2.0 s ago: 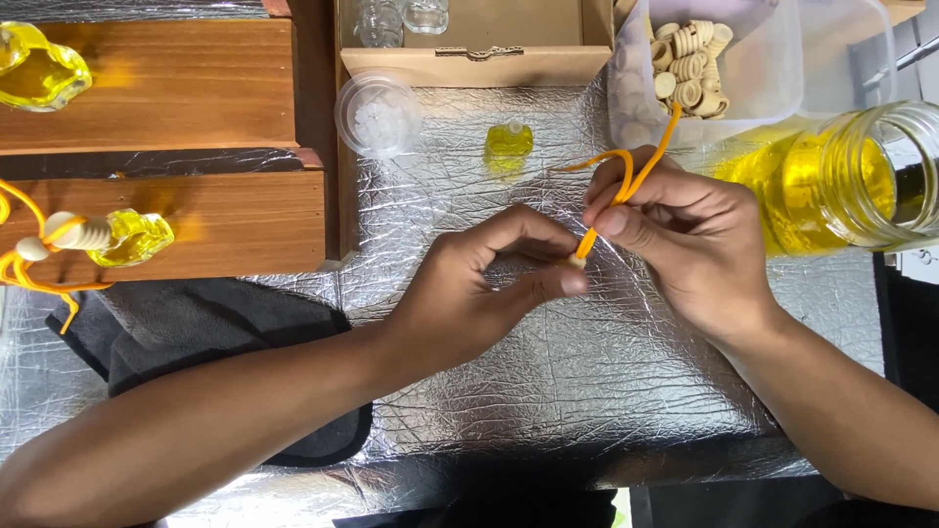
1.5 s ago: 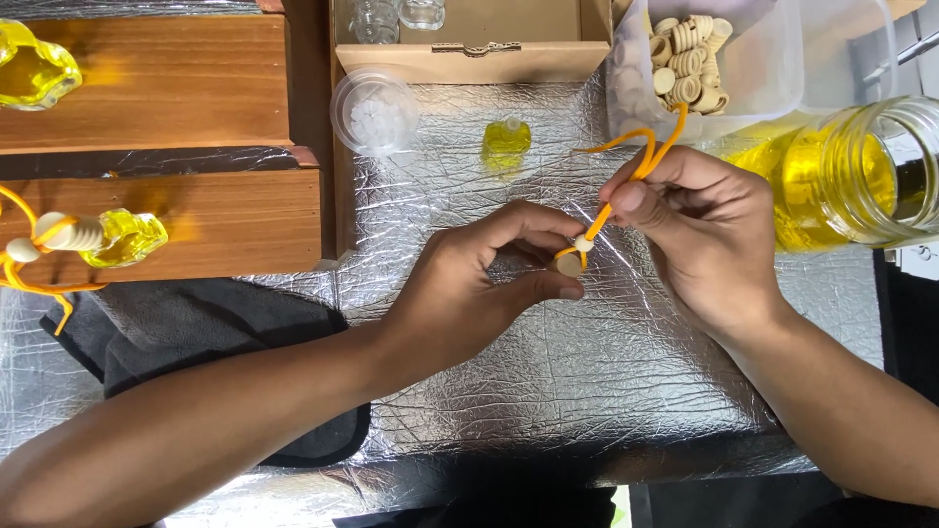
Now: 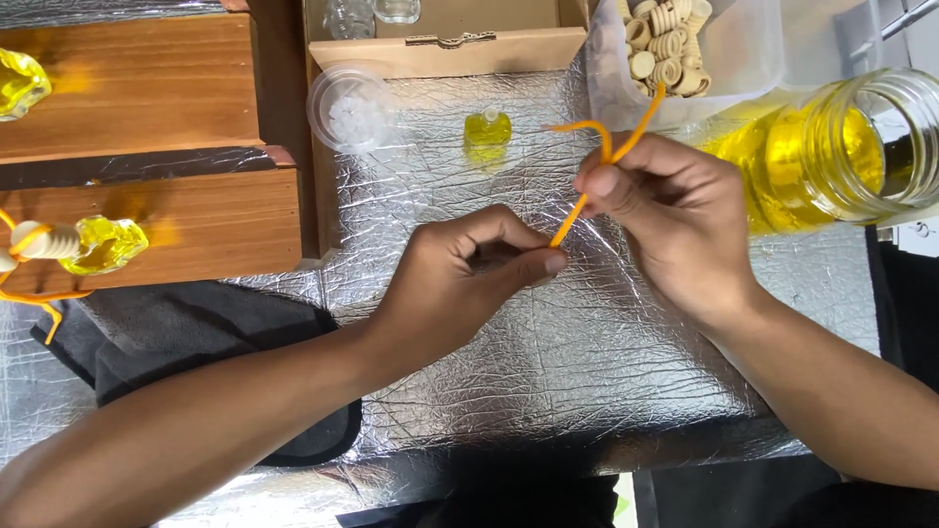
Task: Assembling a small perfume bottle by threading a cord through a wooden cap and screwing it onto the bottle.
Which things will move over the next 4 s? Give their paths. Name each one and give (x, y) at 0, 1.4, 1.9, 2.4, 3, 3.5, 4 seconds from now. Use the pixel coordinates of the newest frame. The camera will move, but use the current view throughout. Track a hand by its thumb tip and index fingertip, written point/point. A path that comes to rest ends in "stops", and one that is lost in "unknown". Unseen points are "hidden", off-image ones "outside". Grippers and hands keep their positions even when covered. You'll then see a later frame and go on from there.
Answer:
ribbed wooden cap with orange cord and bead: (552, 252) (546, 240) (546, 239) (528, 222) (522, 219) (560, 207) (568, 197)
left hand: (559, 265)/(545, 273) (550, 248)/(553, 251) (555, 251)/(533, 270) (545, 248)/(517, 189) (518, 235)/(506, 180) (501, 165)/(489, 86) (482, 161)/(484, 113)
right hand: (589, 183)/(581, 178) (541, 212)/(546, 212) (545, 213)/(552, 222) (568, 180)/(559, 177) (530, 239)/(530, 202) (580, 202)/(571, 209) (588, 192)/(574, 187)

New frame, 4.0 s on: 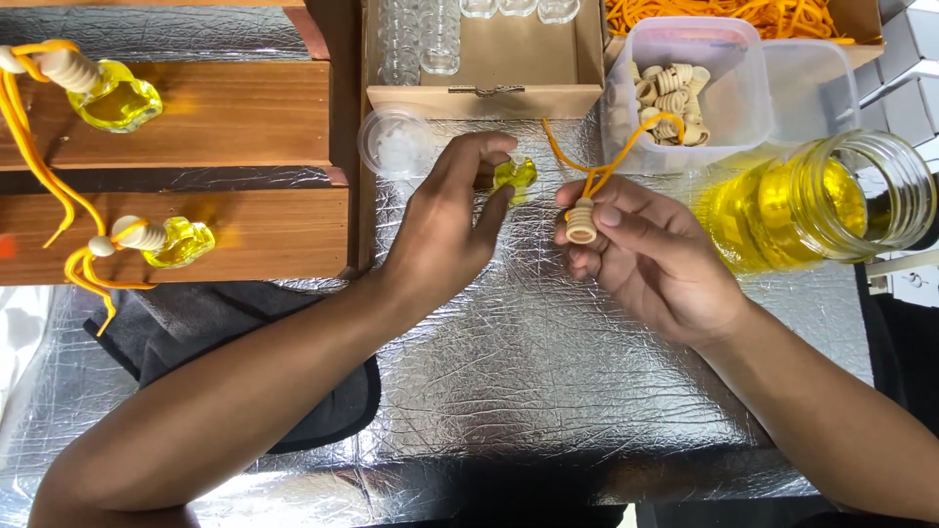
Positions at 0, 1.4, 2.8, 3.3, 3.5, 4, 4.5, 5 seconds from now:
small glass bottle of yellow perfume: (514, 177) (555, 252) (543, 249) (542, 268) (545, 276) (538, 256) (526, 216) (565, 275)
ribbed wooden cap with orange cord and bead: (581, 223) (593, 198) (571, 231) (574, 252) (578, 259) (573, 244) (583, 215) (588, 204)
left hand: (506, 190)/(510, 150) (552, 256)/(571, 203) (562, 271)/(560, 235) (561, 272)/(566, 254) (564, 279)/(568, 258) (561, 269)/(558, 239) (531, 216)/(511, 178) (568, 292)/(550, 234)
right hand: (599, 220)/(587, 214) (609, 202)/(599, 174) (583, 227)/(549, 217) (570, 271)/(546, 248) (573, 282)/(548, 244) (568, 262)/(535, 241) (583, 225)/(554, 184) (606, 198)/(590, 176)

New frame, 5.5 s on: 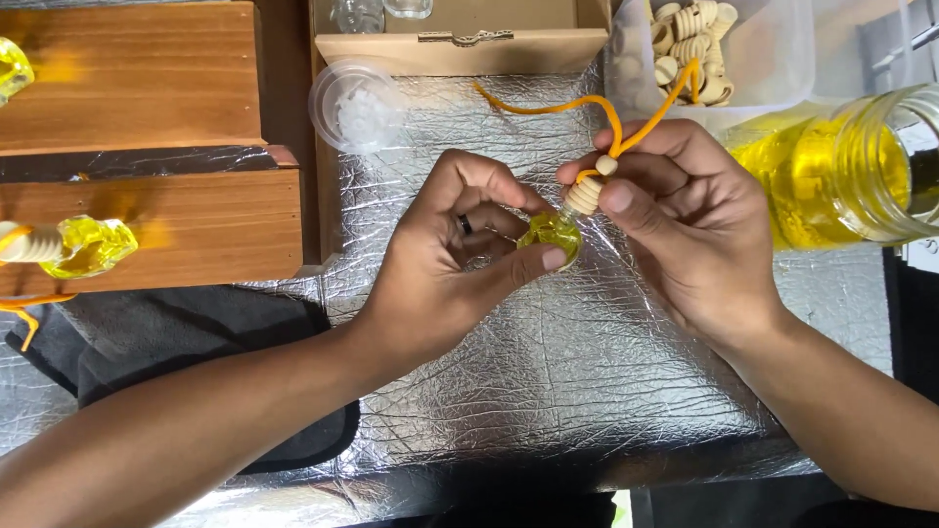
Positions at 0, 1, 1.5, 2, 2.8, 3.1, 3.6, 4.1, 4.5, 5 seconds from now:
small glass bottle of yellow perfume: (552, 239) (559, 229) (565, 231) (541, 224) (551, 223) (550, 218) (547, 216) (553, 224) stops
ribbed wooden cap with orange cord and bead: (584, 195) (576, 183) (575, 185) (567, 192) (575, 182) (575, 179) (571, 178) (569, 186) (573, 190) (575, 195)
left hand: (558, 259)/(526, 206) (528, 220)/(544, 221) (550, 249)/(539, 231) (554, 263)/(517, 206) (552, 261)/(530, 222) (531, 229)/(520, 220) (551, 256)/(533, 211) (540, 242)/(528, 218) (550, 245)/(572, 231) (558, 258)/(552, 235)
right hand: (609, 196)/(615, 154) (583, 197)/(568, 177) (584, 197)/(565, 177) (575, 208)/(569, 201) (580, 198)/(569, 180) (581, 200)/(573, 169) (581, 199)/(564, 167) (580, 202)/(562, 171) (586, 207)/(563, 172) (588, 207)/(567, 186)

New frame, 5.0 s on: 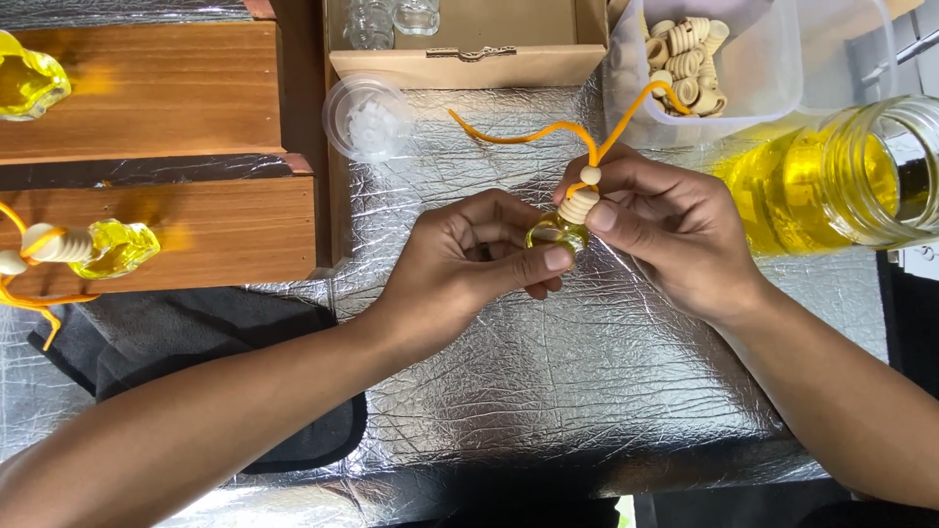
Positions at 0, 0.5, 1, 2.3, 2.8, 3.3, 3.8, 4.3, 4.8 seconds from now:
small glass bottle of yellow perfume: (556, 239) (554, 251) (560, 255) (527, 267) (523, 262) (549, 241) (565, 239) (552, 261) (536, 264)
ribbed wooden cap with orange cord and bead: (578, 205) (577, 223) (577, 220) (556, 245) (555, 241) (572, 204) (576, 197) (573, 235) (560, 237)
left hand: (563, 265)/(556, 242) (568, 285)/(545, 260) (568, 297)/(542, 244) (562, 274)/(494, 278) (557, 264)/(504, 272) (563, 280)/(555, 242) (561, 275)/(563, 236) (570, 286)/(534, 273) (560, 278)/(509, 283)
right hand: (591, 217)/(571, 196) (578, 234)/(563, 207) (583, 228)/(558, 213) (557, 258)/(541, 239) (552, 250)/(539, 236) (571, 216)/(567, 204) (595, 200)/(552, 197) (581, 248)/(546, 229) (563, 248)/(533, 239)

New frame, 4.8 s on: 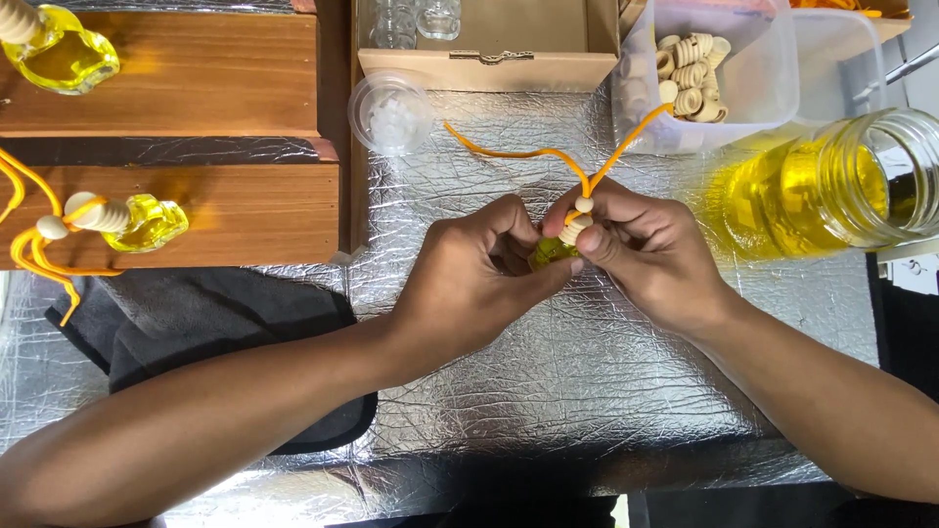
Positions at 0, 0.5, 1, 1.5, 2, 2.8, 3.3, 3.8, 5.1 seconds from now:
small glass bottle of yellow perfume: (553, 252) (553, 193) (559, 189) (591, 330) (552, 183) (538, 157) (525, 151) (524, 155) (524, 141)
ribbed wooden cap with orange cord and bead: (575, 229) (560, 161) (576, 156) (636, 344) (543, 144) (550, 139) (530, 133) (530, 137) (529, 122)
left hand: (575, 266)/(527, 270) (561, 221)/(560, 189) (555, 219)/(566, 173) (572, 347)/(604, 330) (550, 215)/(542, 179) (524, 159)/(529, 132) (508, 163)/(509, 131) (507, 168)/(507, 144) (506, 161)/(504, 112)
right hand: (579, 238)/(548, 231) (601, 201)/(578, 164) (574, 213)/(577, 163) (682, 161)/(624, 174) (635, 172)/(621, 167) (572, 179)/(578, 155) (554, 210)/(572, 135) (585, 215)/(582, 214) (543, 218)/(545, 157)

